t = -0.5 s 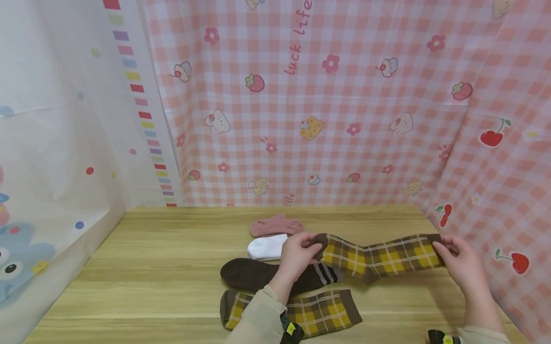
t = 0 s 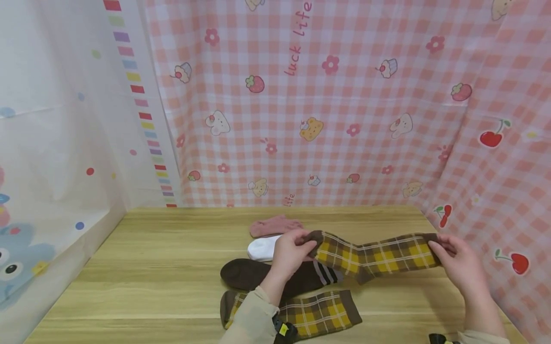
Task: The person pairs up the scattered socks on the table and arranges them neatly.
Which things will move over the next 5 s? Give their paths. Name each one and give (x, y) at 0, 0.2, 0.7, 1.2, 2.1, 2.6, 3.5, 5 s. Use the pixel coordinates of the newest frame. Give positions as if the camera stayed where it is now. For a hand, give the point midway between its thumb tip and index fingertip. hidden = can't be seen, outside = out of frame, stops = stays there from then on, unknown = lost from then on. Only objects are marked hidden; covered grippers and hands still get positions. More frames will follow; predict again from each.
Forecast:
yellow and brown plaid sock: (370, 260) (365, 261) (352, 260) (340, 261) (321, 266) (311, 275) (293, 301) (287, 317)
left hand: (313, 236) (308, 235) (295, 235) (285, 235) (263, 238) (251, 247) (237, 270) (231, 298)
right hand: (424, 235) (420, 235) (407, 237) (396, 237) (378, 242) (369, 247) (350, 269) (340, 292)

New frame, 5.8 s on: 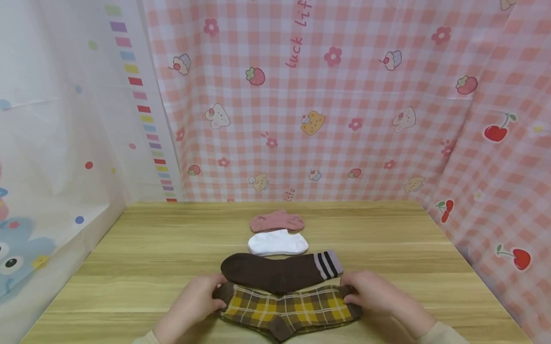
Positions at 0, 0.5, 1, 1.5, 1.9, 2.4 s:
left hand: (227, 290) (220, 286) (239, 295) (266, 324) (265, 331) (264, 339)
right hand: (338, 292) (345, 286) (332, 295) (314, 316) (314, 321) (318, 322)

